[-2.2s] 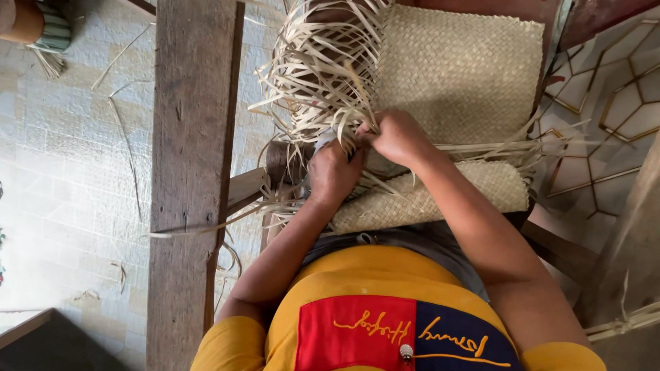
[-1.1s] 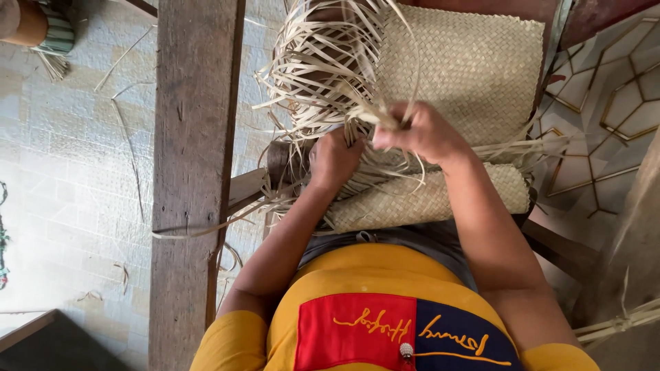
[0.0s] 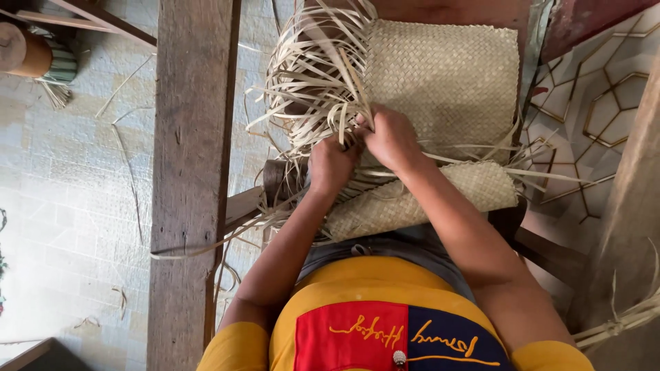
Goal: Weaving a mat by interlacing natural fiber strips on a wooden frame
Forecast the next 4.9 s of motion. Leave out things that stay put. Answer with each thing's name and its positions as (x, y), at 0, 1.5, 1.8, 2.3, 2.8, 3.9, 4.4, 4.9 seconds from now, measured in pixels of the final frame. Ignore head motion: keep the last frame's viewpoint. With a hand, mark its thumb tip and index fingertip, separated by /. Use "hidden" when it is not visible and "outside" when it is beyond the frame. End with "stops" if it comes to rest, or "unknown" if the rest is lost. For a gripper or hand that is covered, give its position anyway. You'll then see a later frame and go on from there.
woven straw mat with loose fiber strips: (421, 130) (419, 129) (419, 129) (421, 131) (420, 133) (415, 142) (415, 140) (414, 136)
left hand: (361, 148)/(356, 155) (362, 146)/(352, 152) (359, 142)/(357, 151) (366, 142)/(363, 147) (361, 137)/(357, 145) (251, 64)/(264, 80) (351, 167)/(333, 165) (352, 172)/(337, 173)
right hand: (351, 129)/(364, 125) (363, 136)/(372, 145) (363, 112)/(373, 117) (350, 120)/(365, 120) (370, 130)/(375, 83) (386, 192)/(400, 183) (350, 200)/(342, 193) (388, 120)/(388, 111)

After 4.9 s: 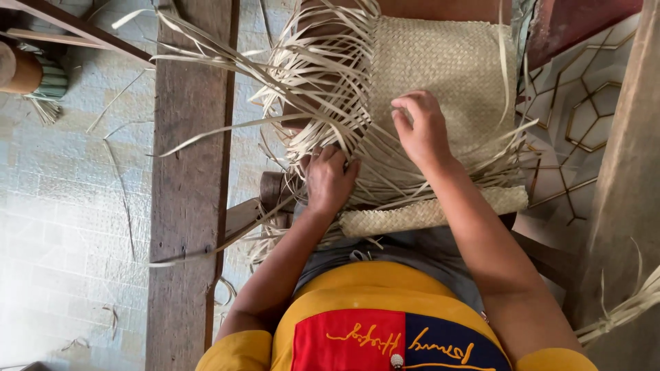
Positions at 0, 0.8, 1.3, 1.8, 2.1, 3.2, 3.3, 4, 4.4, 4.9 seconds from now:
woven straw mat with loose fiber strips: (421, 128) (425, 129) (424, 129) (427, 127) (424, 126) (433, 139) (432, 140) (426, 135) stops
left hand: (359, 167)/(344, 168) (337, 170)/(335, 165) (329, 177)/(330, 176) (355, 156)/(347, 162) (358, 162)/(344, 160) (214, 117)/(119, 54) (209, 102)/(106, 65) (329, 186)/(332, 187) (325, 189)/(318, 171) (337, 175)/(332, 172)
right hand: (394, 113)/(394, 104) (376, 130)/(379, 129) (374, 128)/(377, 129) (375, 118)/(374, 116) (371, 119)/(370, 121) (370, 128)/(368, 124) (371, 127)/(369, 124) (365, 133)/(371, 128) (366, 133)/(372, 127) (383, 114)/(381, 123)

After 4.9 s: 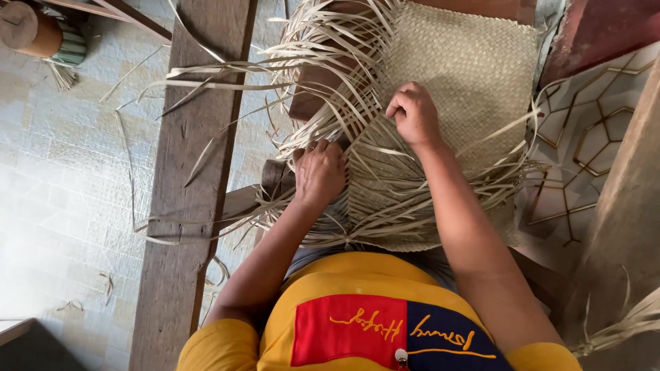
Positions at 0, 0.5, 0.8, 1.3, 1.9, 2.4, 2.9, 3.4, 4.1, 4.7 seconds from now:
left hand: (343, 161)/(338, 157) (352, 143)/(347, 142) (352, 151)/(351, 145) (350, 148)/(351, 144) (353, 143)/(349, 150) (348, 144)/(346, 151) (350, 144)/(349, 154) (351, 145)/(348, 160) (357, 147)/(356, 141) (362, 142)/(359, 144)
right hand: (393, 106)/(391, 114) (390, 108)/(391, 101) (384, 109)/(388, 101) (350, 141)/(354, 136) (348, 132)/(347, 131) (336, 134)/(341, 132) (333, 129)/(339, 128) (367, 158)/(367, 159) (367, 150)/(374, 151) (377, 93)/(380, 95)

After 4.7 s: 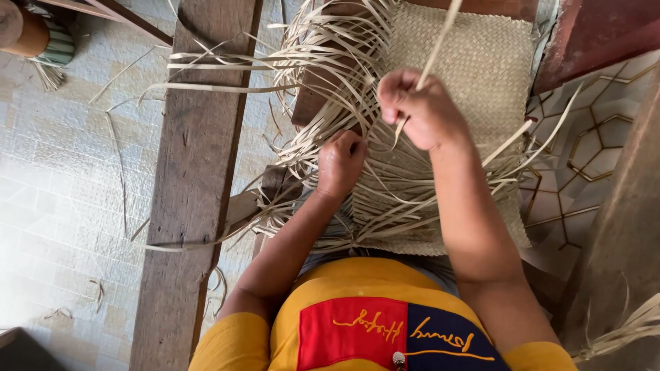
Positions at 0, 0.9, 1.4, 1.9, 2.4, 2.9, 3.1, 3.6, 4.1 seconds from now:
woven straw mat with loose fiber strips: (433, 128) (433, 126) (436, 128) (434, 126) (441, 128) (446, 136) (445, 139) stops
left hand: (364, 141)/(361, 143) (365, 139)/(364, 144) (370, 139)/(364, 148) (366, 134)/(368, 139) (376, 130)/(367, 152) (377, 133)/(372, 148) (373, 135)/(372, 139) (372, 124)/(370, 132) (377, 134)/(370, 135)
right hand: (382, 91)/(385, 92) (372, 132)/(384, 136) (367, 106)/(367, 112) (381, 136)/(385, 130) (378, 151)/(400, 156) (383, 93)/(387, 84) (374, 125)/(384, 127) (379, 139)/(389, 141) (386, 125)/(397, 128)

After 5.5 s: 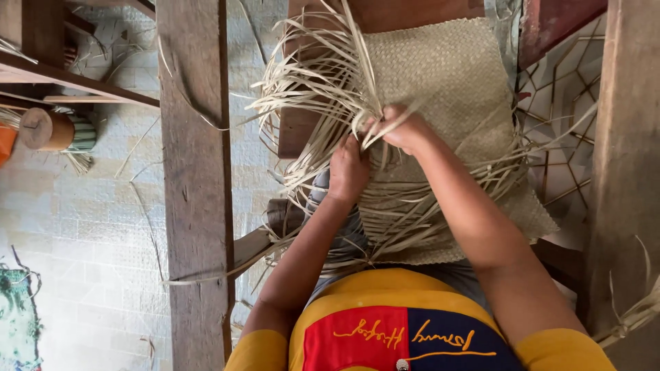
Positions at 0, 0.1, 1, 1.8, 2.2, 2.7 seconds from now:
left hand: (364, 146)/(360, 145) (366, 149)/(358, 151) (360, 138)/(360, 147) (367, 135)/(366, 147) (368, 133)/(368, 142) (373, 134)/(367, 138)
right hand: (364, 122)/(375, 131) (343, 121)/(355, 121) (367, 143)/(391, 140) (373, 127)/(386, 130) (368, 100)/(366, 99) (391, 122)/(387, 116)

